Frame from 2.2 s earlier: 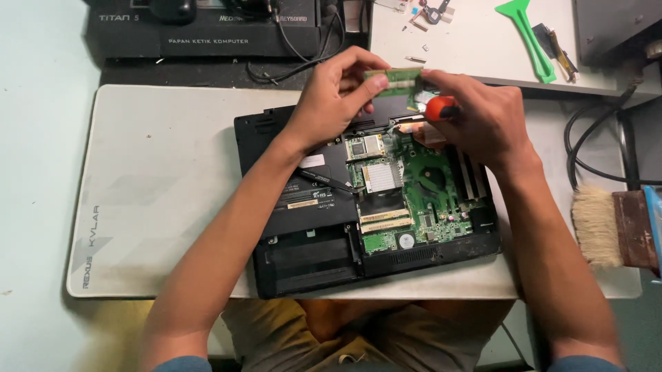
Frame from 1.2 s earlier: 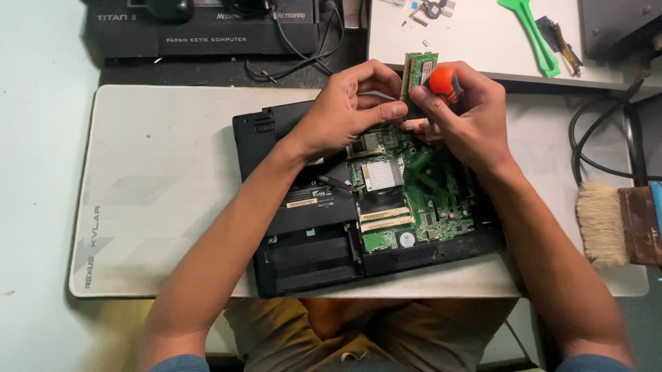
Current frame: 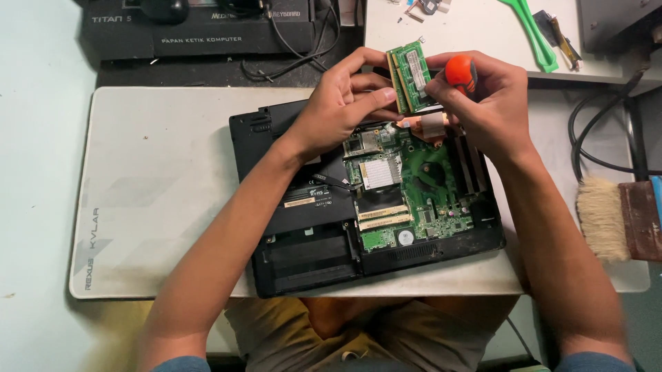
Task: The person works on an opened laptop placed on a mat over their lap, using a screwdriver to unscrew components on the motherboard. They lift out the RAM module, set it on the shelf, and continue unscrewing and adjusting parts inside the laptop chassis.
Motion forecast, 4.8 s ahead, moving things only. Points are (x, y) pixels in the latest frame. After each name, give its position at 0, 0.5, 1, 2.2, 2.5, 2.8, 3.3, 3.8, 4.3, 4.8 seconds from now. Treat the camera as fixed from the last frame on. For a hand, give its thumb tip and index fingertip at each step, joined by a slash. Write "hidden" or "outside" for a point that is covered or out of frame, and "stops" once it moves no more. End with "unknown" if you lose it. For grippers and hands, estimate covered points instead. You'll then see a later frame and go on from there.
green RAM module: (396, 83) (408, 86) (394, 86) (397, 89) (396, 88) (396, 88) (403, 86) (466, 22) (463, 42) (463, 42)
green RAM module: (415, 76) (425, 95) (407, 85) (410, 81) (410, 81) (411, 81) (456, 55) (499, 31) (503, 46) (503, 46)
orange and black screwdriver: (459, 73) (446, 118) (440, 98) (458, 81) (459, 81) (458, 82) (575, 30) (510, 52) (540, 62) (438, 111)
black curved tweezers: (330, 181) (330, 181) (330, 181) (330, 181) (330, 181) (330, 181) (330, 181) (330, 181) (319, 181) (309, 181)
left hand: (396, 95)/(397, 72) (395, 99)/(406, 87) (397, 97)/(393, 86) (396, 94)/(383, 92) (396, 92)/(382, 91) (397, 95)/(383, 92) (406, 91)/(405, 85) (470, 21)/(456, 19) (376, 126)/(361, 103) (342, 238)/(348, 180)
right hand: (427, 84)/(430, 66) (444, 89)/(434, 97) (409, 103)/(423, 73) (425, 87)/(427, 70) (426, 85)/(429, 70) (425, 87)/(429, 73) (565, 39)/(573, 9) (510, 57)/(513, 49) (513, 51)/(541, 21) (412, 101)/(429, 95)

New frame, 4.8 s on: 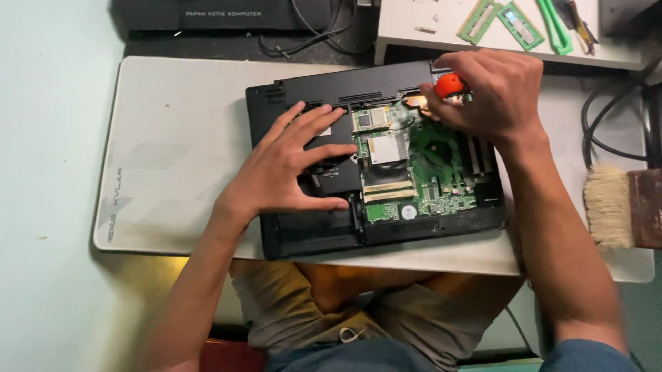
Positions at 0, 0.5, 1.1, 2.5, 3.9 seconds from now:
orange and black screwdriver: (450, 87) (470, 78) (490, 55) (391, 135) (421, 137)
black curved tweezers: (320, 140) (309, 140) (279, 48) (277, 61) (258, 61)
left hand: (348, 205)/(357, 149) (324, 156)/(316, 158) (304, 25)/(285, 52) (305, 41)/(287, 64) (262, 69)/(256, 65)
right hand: (425, 77)/(442, 71) (443, 69)/(459, 64) (469, 60)/(454, 54) (387, 123)/(376, 119) (415, 116)/(424, 127)

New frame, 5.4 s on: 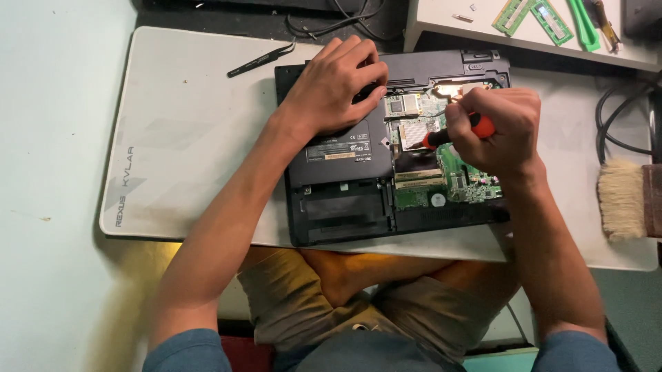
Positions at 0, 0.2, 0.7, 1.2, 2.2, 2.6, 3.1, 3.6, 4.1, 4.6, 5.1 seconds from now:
orange and black screwdriver: (453, 132) (454, 129) (446, 131) (415, 126) (417, 122) (419, 121) (431, 130) (436, 117) stops
right hand: (451, 108)/(466, 130) (452, 101)/(463, 122) (445, 104)/(460, 124) (410, 138)/(440, 135) (417, 130)/(447, 138) (398, 98)/(389, 90) (417, 143)/(423, 120) (405, 123)/(441, 99) (426, 130)/(428, 108) (403, 125)/(438, 105) (410, 145)/(427, 114)

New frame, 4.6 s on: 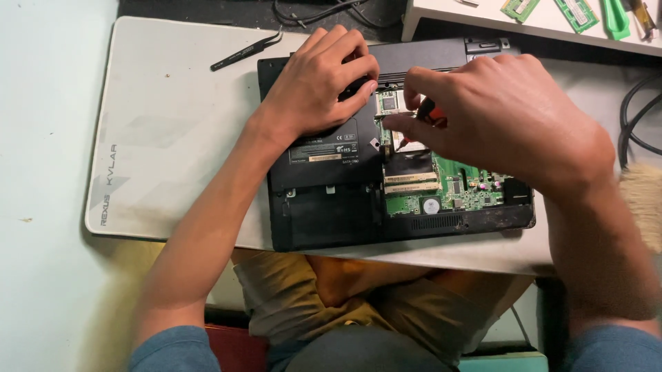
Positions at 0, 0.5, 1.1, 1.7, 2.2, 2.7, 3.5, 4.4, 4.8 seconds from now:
orange and black screwdriver: (426, 115) (422, 117) (428, 113) (521, 53) (514, 52) (602, 10) (454, 108) (474, 60) (471, 65)
left hand: (374, 80)/(367, 76) (374, 78)/(368, 76) (374, 79)/(368, 78) (410, 115)/(404, 96) (398, 78)/(396, 77) outside (402, 61)/(384, 59) (402, 115)/(405, 108) (400, 108)/(392, 93)
right hand: (389, 126)/(430, 103) (397, 148)/(417, 114) (388, 137)/(429, 110) (510, 52)/(534, 31) (501, 51)/(522, 38) (590, 1)/outside (454, 116)/(448, 93) (453, 65)/(478, 32) (444, 73)/(471, 40)

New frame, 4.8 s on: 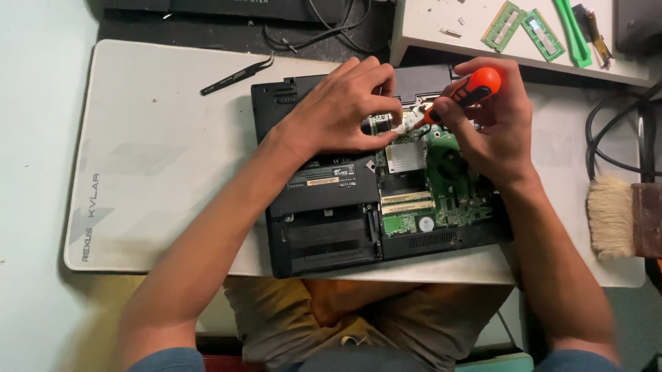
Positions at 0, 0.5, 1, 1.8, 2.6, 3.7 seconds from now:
orange and black screwdriver: (462, 96) (432, 109) (429, 111) (416, 111) (425, 100) (434, 99)
right hand: (438, 103)/(462, 73) (421, 108)/(476, 115) (419, 118)/(454, 119) (416, 108)/(454, 109) (386, 93)/(441, 92) (398, 104)/(443, 89)

